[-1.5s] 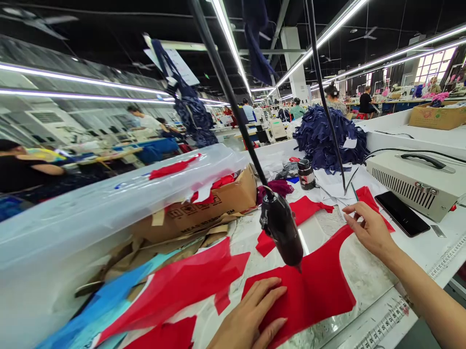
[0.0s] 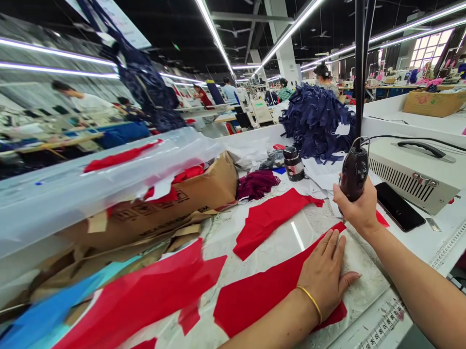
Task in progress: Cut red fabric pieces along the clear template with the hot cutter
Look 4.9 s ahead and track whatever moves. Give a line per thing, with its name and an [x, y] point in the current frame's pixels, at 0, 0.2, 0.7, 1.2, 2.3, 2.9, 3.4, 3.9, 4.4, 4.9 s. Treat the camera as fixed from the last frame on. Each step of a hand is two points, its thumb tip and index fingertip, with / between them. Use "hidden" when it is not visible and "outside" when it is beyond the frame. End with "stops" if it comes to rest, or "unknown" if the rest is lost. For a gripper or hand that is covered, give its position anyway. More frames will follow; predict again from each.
black hot cutter: [354, 174] [356, 175] [356, 174] [376, 179] [398, 245] [386, 251] [304, 282] [273, 297] [292, 298] [314, 295]
left hand: [358, 275]/[345, 238] [359, 276]/[346, 238] [360, 276]/[347, 239] [349, 273]/[340, 240] outside/[317, 298] outside/[261, 342] outside/[262, 325] outside/[265, 320] outside/[255, 320] outside/[246, 320]
right hand: [333, 186]/[345, 185] [334, 185]/[346, 184] [334, 184]/[345, 185] [348, 188]/[358, 187] [329, 285]/[338, 264] [325, 297]/[333, 269] outside/[210, 337] outside outside/[218, 336] outside/[251, 325]

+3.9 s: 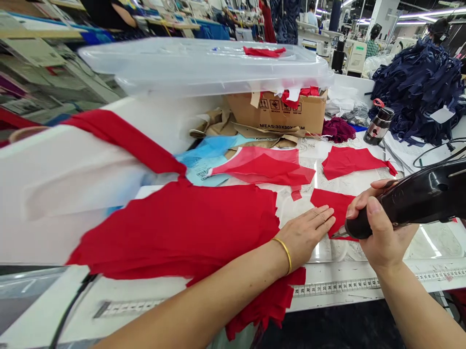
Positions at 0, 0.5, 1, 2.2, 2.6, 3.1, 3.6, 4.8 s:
black hot cutter: [411, 199] [428, 204] [452, 210] outside [428, 175] [393, 160] [365, 147] [385, 169]
left hand: [313, 232]/[335, 220] [306, 229]/[328, 217] [301, 224]/[324, 213] [298, 222]/[322, 210] [305, 228]/[327, 218] [311, 233]/[324, 220] [313, 235]/[326, 222] [327, 256]/[334, 250]
right hand: [365, 196]/[375, 191] [388, 198]/[396, 195] [410, 201]/[415, 200] outside [393, 168]/[397, 166] unknown

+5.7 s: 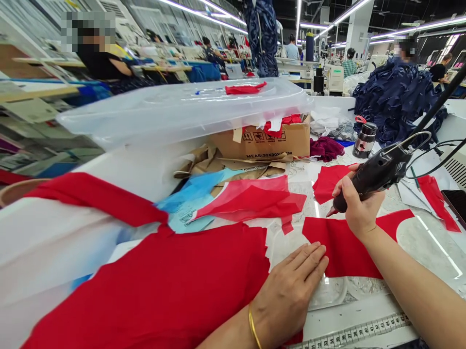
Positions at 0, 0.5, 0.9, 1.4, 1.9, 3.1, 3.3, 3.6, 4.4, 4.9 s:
black hot cutter: [375, 174] [371, 177] [403, 177] [399, 176] [423, 179] [463, 175] outside outside outside outside
left hand: [303, 279]/[328, 262] [300, 274]/[323, 254] [300, 268]/[321, 249] [302, 267]/[319, 251] [313, 266]/[320, 247] unknown
right hand: [340, 176]/[347, 172] [337, 178]/[344, 181] [366, 177]/[369, 175] [360, 180]/[365, 184] [383, 179]/[387, 179] [420, 174]/[425, 176] [431, 173]/[434, 174] [435, 172]/[441, 171] [423, 173]/[427, 175] [422, 172]/[425, 173]

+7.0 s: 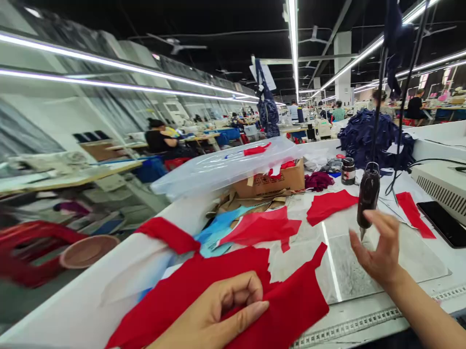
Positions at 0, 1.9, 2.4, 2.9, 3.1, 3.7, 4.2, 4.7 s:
red fabric panel: [330, 205] [324, 207] [343, 204] [331, 251] [331, 250] [344, 253] stops

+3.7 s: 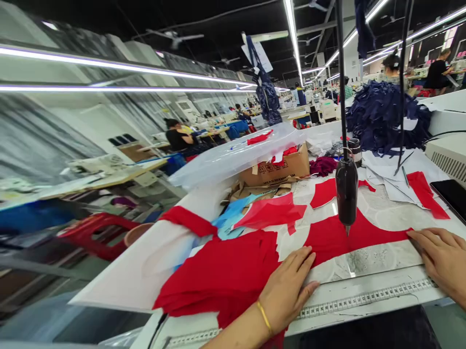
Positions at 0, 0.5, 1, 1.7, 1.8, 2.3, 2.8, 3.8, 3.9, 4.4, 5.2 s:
sheer red mesh piece: [273, 212] [272, 214] [273, 216] [329, 227] [328, 227] [343, 235] [342, 234] [344, 234] [343, 236] [351, 229] [361, 228]
left hand: [312, 283]/[317, 257] [294, 236]/[292, 232] [310, 232]/[312, 237] [304, 229]/[306, 235] [300, 230]/[302, 237] [313, 255]/[319, 264] [322, 252]/[326, 252] unknown
right hand: [422, 244]/[405, 234] [392, 256]/[384, 243] [326, 245]/[317, 230] [357, 234]/[359, 236] [366, 233]/[365, 235] [400, 232]/[392, 234] [393, 236]/[380, 239] [386, 240]/[376, 245] [385, 241]/[376, 246] [394, 235]/[384, 238] [409, 232]/[400, 233]

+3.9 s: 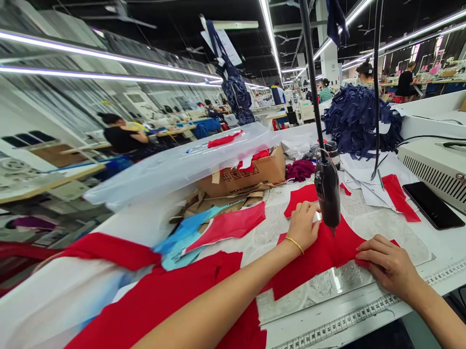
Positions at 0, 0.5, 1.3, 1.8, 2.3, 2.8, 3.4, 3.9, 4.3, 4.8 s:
black hot cutter: [328, 193] [328, 193] [328, 193] [328, 193] [328, 193] [328, 193] [328, 193] [323, 182] [432, 184] [431, 186]
sheer red mesh piece: [319, 253] [327, 246] [338, 243] [329, 250] [330, 249] [341, 240] [325, 244] stops
left hand: [316, 221]/[320, 215] [314, 256]/[320, 243] [325, 255]/[331, 246] [324, 223]/[336, 224] [327, 217]/[331, 215] [321, 281]/[324, 252] [333, 301]/[339, 258] [384, 323]/[384, 273] [404, 308]/[393, 258] [404, 302]/[396, 257]
right hand: [364, 255]/[354, 261] [373, 246]/[363, 250] [387, 242]/[378, 243] [389, 244]/[378, 243] [389, 243]/[378, 244] [390, 245]/[380, 246] [403, 230]/[393, 224] [328, 205]/[332, 186] [392, 197]/[402, 194] [394, 196]/[402, 188]

